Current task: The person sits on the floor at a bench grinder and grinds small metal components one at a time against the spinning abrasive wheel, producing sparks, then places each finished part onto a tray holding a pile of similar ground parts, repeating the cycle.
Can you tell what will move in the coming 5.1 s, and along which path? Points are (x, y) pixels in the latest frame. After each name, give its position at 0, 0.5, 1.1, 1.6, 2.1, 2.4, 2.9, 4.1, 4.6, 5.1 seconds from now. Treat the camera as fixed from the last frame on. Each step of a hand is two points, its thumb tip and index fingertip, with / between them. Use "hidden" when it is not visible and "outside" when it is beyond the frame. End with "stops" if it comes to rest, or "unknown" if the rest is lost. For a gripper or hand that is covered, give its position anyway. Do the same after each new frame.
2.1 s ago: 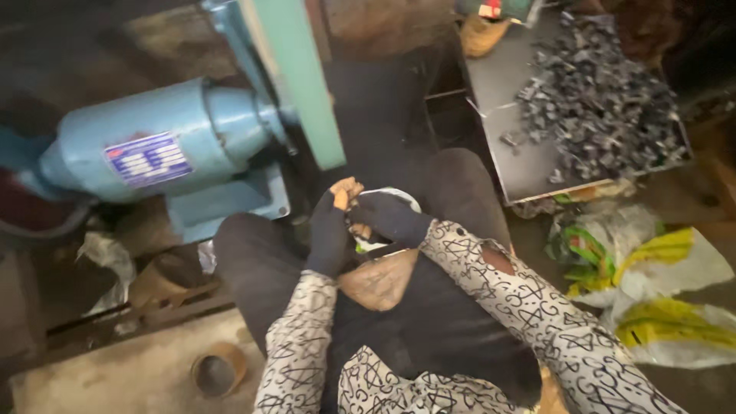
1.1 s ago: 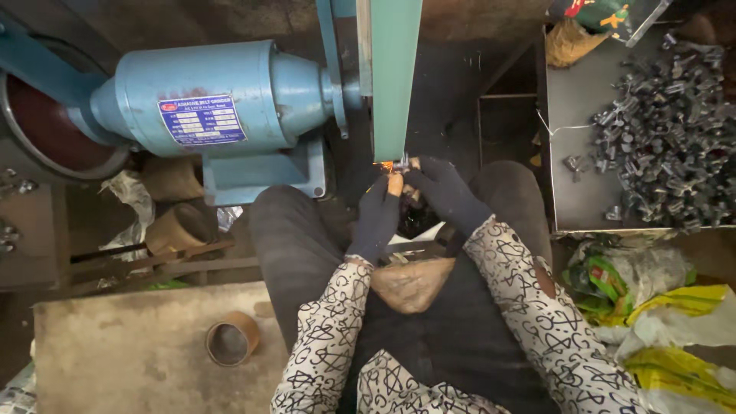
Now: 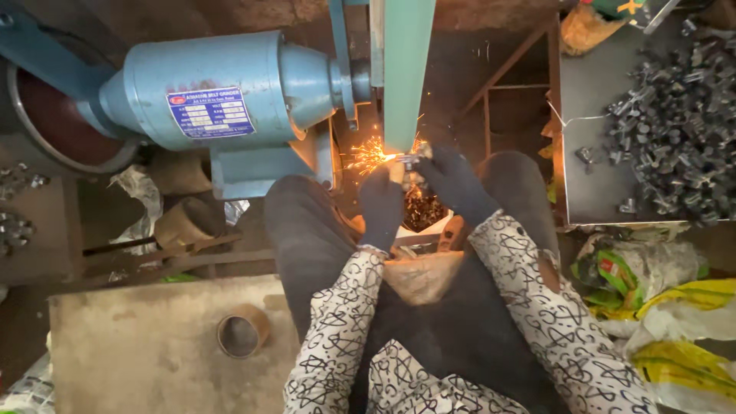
small metal component: (411, 162) (417, 179) (407, 160) (422, 177) hidden hidden hidden hidden hidden hidden
small metal component: (587, 156) (587, 156) (587, 156) (587, 156) (453, 175) (398, 192) (402, 161) (411, 178) (404, 159) (423, 169)
left hand: (399, 166)/(404, 164) (405, 176)/(408, 169) (394, 169)/(393, 171) (413, 198)/(413, 191) (429, 180)/(443, 183) (391, 175)/(399, 168) (395, 172)/(400, 166) (401, 177)/(406, 167) (392, 166)/(393, 169) (419, 179)/(416, 165)
right hand: (417, 164)/(418, 167) (431, 183)/(426, 162) (410, 167)/(409, 168) (479, 170)/(479, 153) (476, 173)/(463, 160) (409, 209)/(406, 202) (404, 175)/(397, 177) (416, 184)/(413, 176) (411, 163)/(411, 160) (434, 175)/(429, 159)

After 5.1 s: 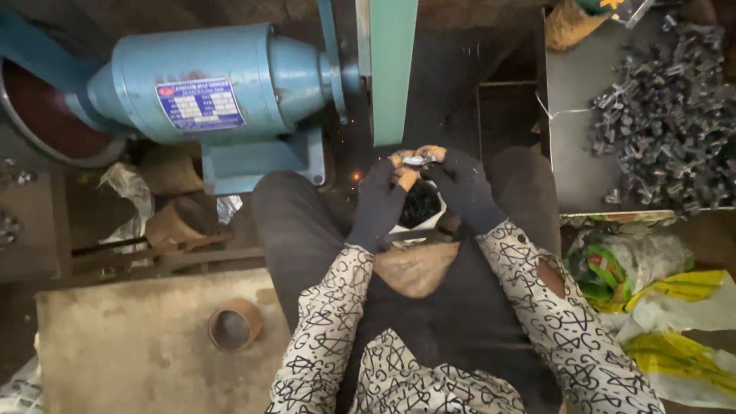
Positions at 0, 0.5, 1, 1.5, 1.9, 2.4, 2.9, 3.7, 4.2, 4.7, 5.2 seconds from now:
small metal component: (414, 161) (396, 170) (406, 151) hidden hidden hidden hidden hidden hidden hidden hidden
small metal component: hidden hidden hidden hidden (495, 123) (395, 184) (392, 154) (405, 152) (398, 157) (411, 152) (407, 175)
left hand: (410, 171)/(407, 157) (384, 174)/(380, 157) (388, 163)/(389, 159) (423, 219)/(414, 213) (418, 180)/(425, 173) (383, 170)/(397, 162) (385, 162)/(385, 163) (398, 167)/(400, 164) (387, 160)/(394, 156) (400, 160)/(398, 163) (393, 173)/(392, 159)
right hand: (425, 167)/(419, 151) (405, 169)/(397, 175) (414, 153)/(407, 155) (581, 100)/(589, 88) (493, 142)/(491, 123) (397, 200)/(387, 199) (394, 166)/(393, 173) (409, 163)/(403, 158) (409, 164)/(405, 167) (421, 156)/(415, 157) (410, 184)/(406, 179)

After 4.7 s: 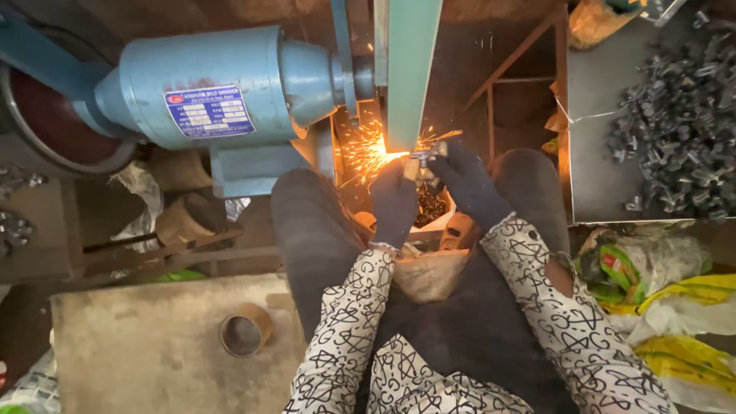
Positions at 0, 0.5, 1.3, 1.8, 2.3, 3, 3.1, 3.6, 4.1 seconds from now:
small metal component: (423, 156) (419, 181) (416, 153) hidden hidden hidden hidden hidden hidden
small metal component: hidden hidden hidden hidden hidden hidden (557, 80) (403, 191) (403, 160)
left hand: (412, 164)/(410, 167) (405, 179)/(404, 164) (403, 169)/(404, 166) (441, 216)/(432, 209) (438, 199)/(431, 189) (442, 204)/(435, 196) (436, 191)/(436, 188) (392, 180)/(400, 172) (394, 167)/(393, 165)
right hand: (434, 162)/(427, 162) (422, 191)/(418, 185) (424, 164)/(418, 164) (599, 96)/(612, 92) (566, 94)/(584, 90) (583, 73)/(598, 65) (546, 90)/(551, 88) (402, 217)/(401, 209) (404, 172)/(399, 176)

